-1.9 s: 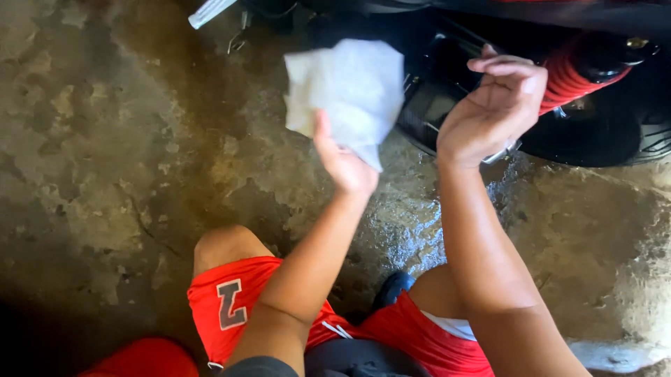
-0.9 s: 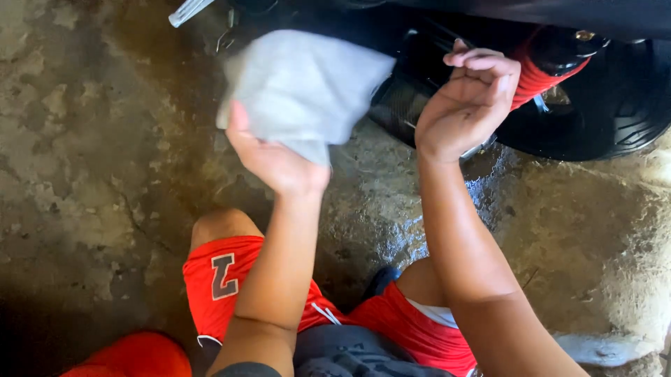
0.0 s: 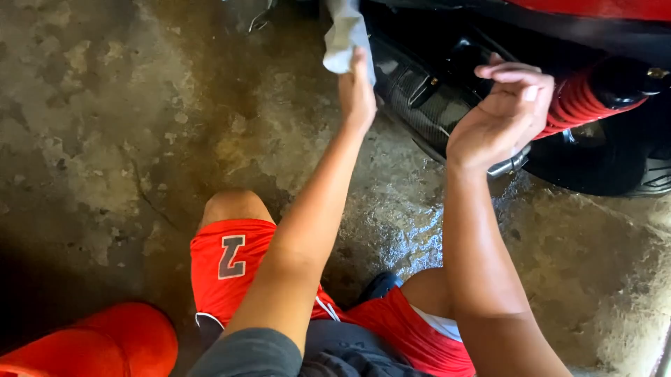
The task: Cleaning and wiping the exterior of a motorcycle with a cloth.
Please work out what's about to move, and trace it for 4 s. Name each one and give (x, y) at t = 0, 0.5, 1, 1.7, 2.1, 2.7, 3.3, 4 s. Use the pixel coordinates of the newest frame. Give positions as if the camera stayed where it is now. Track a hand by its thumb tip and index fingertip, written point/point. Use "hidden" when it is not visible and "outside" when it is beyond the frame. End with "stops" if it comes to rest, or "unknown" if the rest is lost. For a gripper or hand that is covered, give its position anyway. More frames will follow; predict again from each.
white cleaning cloth: (344, 39) (329, 59) (337, 87) (352, 105) (332, 130) outside hidden hidden
left hand: (366, 57)/(372, 53) (353, 72)/(369, 90) (346, 81)/(363, 73) (324, 80)/(346, 79) (300, 104)/(332, 103) outside unknown
right hand: (535, 89)/(505, 82) (414, 73)/(413, 67) (402, 75)/(405, 67) (388, 84)/(396, 75) (381, 61)/(390, 55) (136, 247)/(180, 205) outside unknown

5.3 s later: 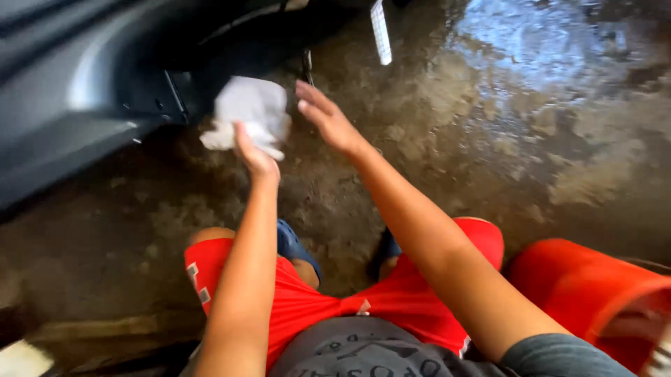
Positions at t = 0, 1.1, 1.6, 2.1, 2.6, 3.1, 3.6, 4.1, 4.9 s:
white cleaning cloth: (250, 113) (217, 86) (237, 79) (321, 48) (233, 117) (223, 103) (295, 111) (355, 68) (307, 69)
left hand: (237, 126)/(242, 112) (234, 83)/(230, 89) (267, 75)/(244, 66) (327, 70)/(343, 47) (226, 117)/(221, 99) (245, 123)/(241, 116) (299, 131)/(283, 101) (302, 119)/(293, 83) (289, 107)/(284, 80)
right hand: (303, 107)/(300, 85) (306, 84)/(297, 71) (336, 86)/(326, 76) (344, 84)/(331, 79) (304, 92)/(292, 88) (296, 105)/(291, 98) (298, 118)/(276, 115) (373, 65)/(354, 49) (294, 87)/(285, 83)

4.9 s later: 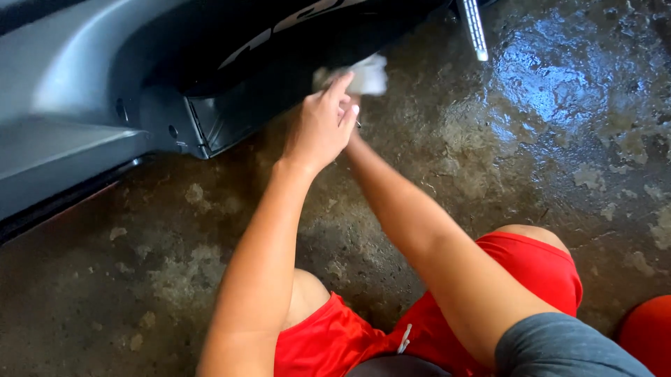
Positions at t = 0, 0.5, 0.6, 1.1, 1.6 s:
white cleaning cloth: (359, 78) (439, 57) (436, 34) (411, 58) (344, 95)
left hand: (355, 108)/(350, 73) (326, 92)/(322, 63) (328, 95)/(325, 67) (312, 99)/(311, 79) (325, 93)/(327, 76)
right hand: (341, 99)/(331, 95) (441, 60)/(422, 48) (452, 22)/(439, 5) (391, 53)/(379, 49) (340, 80)/(317, 93)

